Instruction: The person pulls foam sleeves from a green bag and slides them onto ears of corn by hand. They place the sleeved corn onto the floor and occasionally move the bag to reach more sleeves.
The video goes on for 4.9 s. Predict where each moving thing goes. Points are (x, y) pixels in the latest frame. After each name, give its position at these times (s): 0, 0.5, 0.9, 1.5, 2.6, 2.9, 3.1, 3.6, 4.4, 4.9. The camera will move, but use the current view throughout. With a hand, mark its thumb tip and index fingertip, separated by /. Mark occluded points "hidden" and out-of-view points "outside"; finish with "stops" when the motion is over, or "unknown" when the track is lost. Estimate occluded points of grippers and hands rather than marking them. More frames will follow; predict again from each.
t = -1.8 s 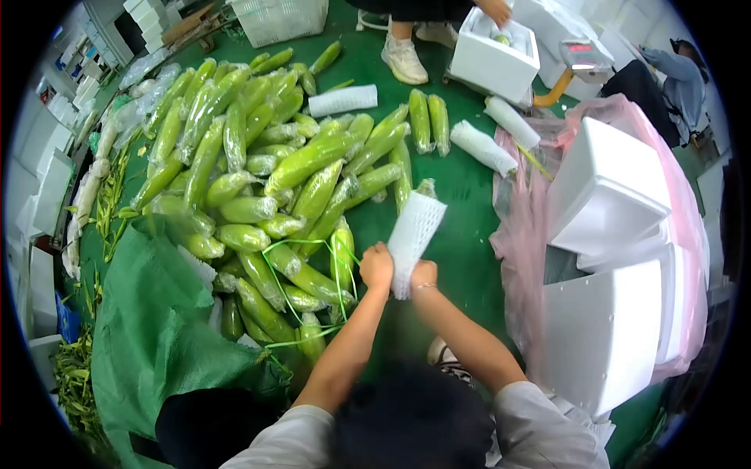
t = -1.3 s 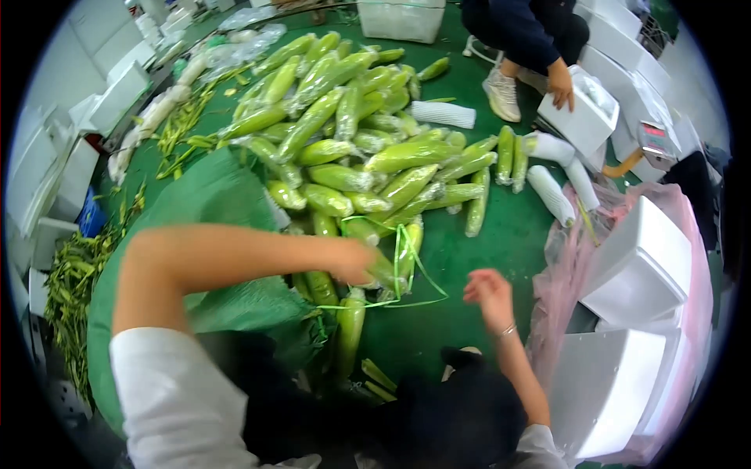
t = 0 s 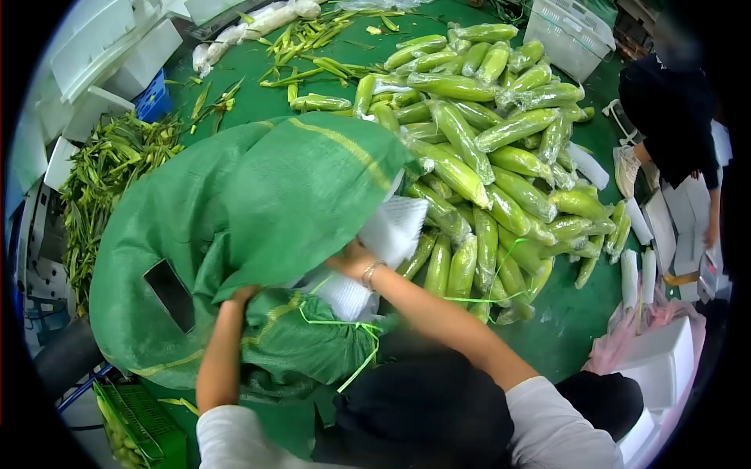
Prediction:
green woven bag: (235, 229) (267, 241) (345, 215) stops
bunch of white foam sleeves: (381, 240) (446, 196) (489, 211) (459, 232) stops
white foam sleeve: hidden hidden (532, 252) (557, 291) (574, 280) (583, 335) (585, 345) (557, 315) (645, 258) (645, 258)
wrapped ear of corn: hidden hidden hidden hidden hidden (595, 297) (586, 311) (551, 321) (637, 259) (637, 259)
white foam sleeve: hidden hidden (509, 189) (518, 205) (518, 205) (518, 205) (518, 205) (518, 205) (549, 235) (556, 314)
left hand: (272, 280)/(267, 262) (435, 239)/(421, 232) (497, 228)/(468, 171) (536, 258)/(536, 265) (582, 275)/(574, 268) (588, 305)/(580, 320) (581, 311)/(579, 324) (566, 290)/(560, 287) (555, 266)/(557, 268) (574, 284)/(569, 283)
right hand: (321, 259)/(347, 228) (437, 269)/(449, 231) (583, 241)/(575, 242) (597, 316)/(597, 309) (589, 268)/(583, 270) (605, 314)/(598, 320) (611, 317)/(604, 328) (564, 305)/(564, 308) (594, 223)/(592, 219) (570, 287)/(569, 286)

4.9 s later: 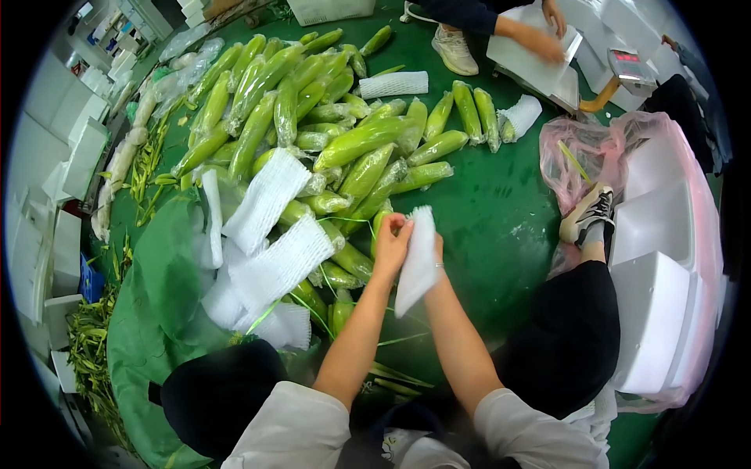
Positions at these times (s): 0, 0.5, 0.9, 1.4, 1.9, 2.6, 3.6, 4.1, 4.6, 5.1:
white foam sleeve: (418, 260) (433, 209) (417, 240) (440, 322) (414, 339) (506, 132) (506, 132) (506, 132) hidden hidden
wrapped ear of corn: (383, 223) (383, 223) (399, 263) (444, 302) (411, 358) (527, 139) (527, 139) (527, 139) hidden hidden
white foam sleeve: (282, 264) (282, 264) (282, 264) (282, 264) (282, 264) (313, 265) (461, 279) (454, 210) (512, 163) (512, 163)
wrapped ear of corn: hidden hidden hidden (404, 242) (404, 242) (404, 242) (418, 255) (461, 199) (515, 166) (515, 166)
white foam sleeve: (265, 199) (265, 199) (265, 199) (265, 199) (265, 199) (265, 199) (265, 199) (265, 199) (263, 201) (464, 179)
wrapped ear of corn: hidden hidden hidden (415, 192) (415, 192) (415, 192) (415, 192) (415, 192) (410, 194) (400, 189)
left hand: (408, 220)/(405, 222) (396, 200)/(398, 198) (384, 216)/(380, 233) (418, 292)/(418, 304) (397, 305)/(395, 315) (394, 250)/(402, 247) (414, 268)/(428, 269) (417, 213)/(413, 222) (412, 195)/(418, 202) (432, 196)/(433, 197)
right hand: (412, 224)/(412, 224) (431, 195)/(415, 193) (394, 208)/(398, 222) (463, 277)/(458, 287) (432, 298)/(432, 308) (354, 256)/(371, 234) (444, 255)/(446, 252) (445, 228)/(435, 226) (283, 173)/(311, 156) (459, 181)/(459, 171)

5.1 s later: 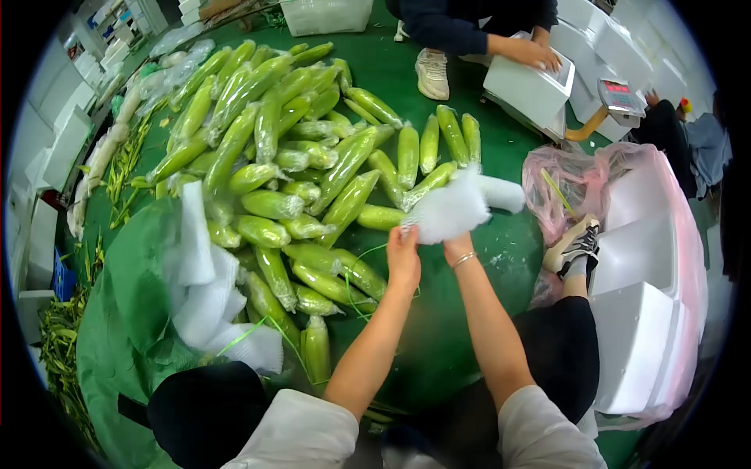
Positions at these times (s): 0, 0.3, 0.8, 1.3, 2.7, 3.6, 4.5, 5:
green plastic string: (352, 281) (352, 281) (352, 281) (352, 281) (352, 281) (352, 281) (352, 281) (461, 262)
white foam sleeve: (448, 209) (441, 233) (421, 280) (472, 294) (474, 164) stops
wrapped ear of corn: (381, 217) (384, 217) (454, 301) (472, 297) (474, 164) stops
white foam sleeve: (195, 232) (195, 232) (195, 232) (195, 232) (401, 352) (425, 350) (435, 317) (511, 162)
wrapped ear of corn: hidden hidden (360, 275) (360, 275) (360, 275) hidden (436, 313) (507, 165)
left hand: (414, 226)/(415, 226) (406, 222)/(412, 231) (417, 276)/(434, 269) (445, 269)/(448, 282) (406, 302)/(413, 301) (406, 321)/(423, 319) (420, 305)/(425, 313) (437, 264)/(420, 256)
right hand: (442, 211)/(442, 200) (428, 219)/(426, 216) (444, 261)/(446, 266) (469, 261)/(466, 266) (422, 286)/(418, 305) (421, 304)/(424, 311) (453, 303)/(446, 312) (469, 223)/(463, 225)

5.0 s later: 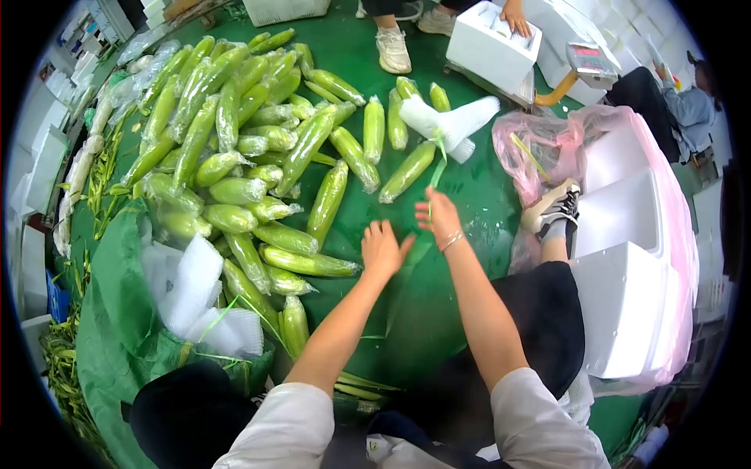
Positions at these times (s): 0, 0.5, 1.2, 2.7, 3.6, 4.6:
green woven bag: (123, 322) (123, 322) (123, 322) (122, 320) (131, 307) (131, 307)
green plastic string: (425, 229) (415, 305) (120, 419) (129, 353) stops
bunch of white foam sleeves: hidden hidden (173, 326) (273, 236) (342, 179) (342, 179)
white foam sleeve: hidden hidden hidden (334, 347) (370, 344) (416, 341)
left hand: (405, 234)/(387, 227) (390, 318)/(412, 346) (134, 455)/(131, 459) (121, 353)/(100, 325) (262, 243)/(242, 222) (378, 318)/(380, 308)
right hand: (431, 189)/(427, 192) (541, 152)/(530, 158) (176, 340)/(175, 319) (282, 224)/(267, 215) (373, 320)/(387, 285) (404, 320)/(403, 302)

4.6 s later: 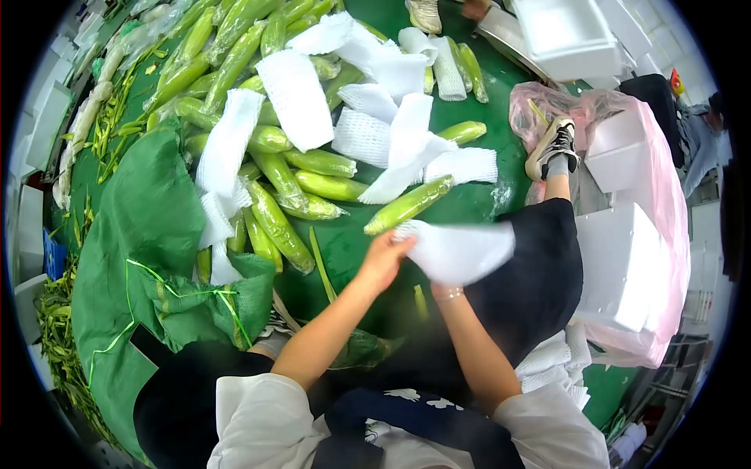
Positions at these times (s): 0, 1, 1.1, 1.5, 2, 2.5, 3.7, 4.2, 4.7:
white foam sleeve: (460, 251) (458, 153) (466, 165) (535, 100) (535, 100) (535, 100) hidden hidden hidden
wrapped ear of corn: (408, 205) (467, 135) (478, 149) (538, 95) (538, 95) (538, 95) hidden hidden hidden
white foam sleeve: (462, 166) (462, 166) (462, 166) (463, 186) (550, 174) (485, 106) (511, 111) stops
wrapped ear of corn: (461, 132) (461, 132) (461, 132) (461, 132) (461, 132) (471, 135) (511, 111) stops
white foam sleeve: hidden hidden hidden hidden (411, 119) (411, 119) (433, 101) (459, 115) (390, 106)
left hand: (413, 238)/(413, 230) (424, 162)/(417, 169) (431, 171)/(424, 181) (454, 130)/(443, 115) (485, 127)/(486, 132) (471, 107)/(466, 104) (415, 143)/(408, 138) (423, 100)/(427, 103) (400, 104)/(396, 103)
right hand: (436, 243)/(435, 227) (449, 180)/(449, 185) (448, 183)/(444, 186) (494, 162)/(499, 171) (529, 153)/(522, 142) (491, 122)/(487, 124) (455, 78)/(478, 80) (437, 104)/(437, 99) (407, 105)/(402, 114)

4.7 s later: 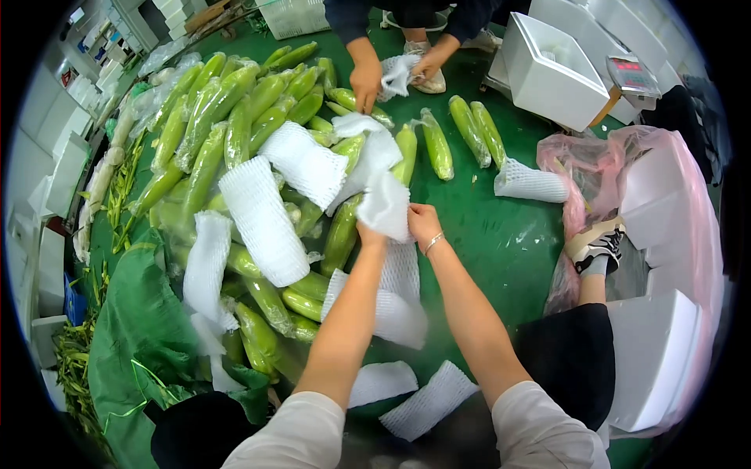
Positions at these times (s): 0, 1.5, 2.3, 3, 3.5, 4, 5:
white foam sleeve: (385, 205) (468, 227) (478, 163) (478, 163) hidden hidden hidden
wrapped ear of corn: hidden (463, 237) (478, 163) (478, 163) hidden hidden hidden
white foam sleeve: (370, 158) (370, 158) (426, 214) (430, 302) (417, 240) (448, 260) (477, 189)
wrapped ear of corn: (341, 234) (341, 234) (378, 244) (405, 240) (377, 214) (404, 224) (473, 194)
left hand: (396, 203)/(391, 201) (435, 231)/(433, 240) (395, 258)/(368, 244) (409, 267)/(422, 277) (372, 227)/(388, 230) (402, 237)/(417, 242) (405, 222)/(403, 228)
right hand: (404, 204)/(400, 214) (461, 245)/(450, 236) (426, 176)/(428, 162) (429, 272)/(428, 280) (408, 213)/(402, 214) (438, 228)/(430, 230) (472, 237)/(455, 248)

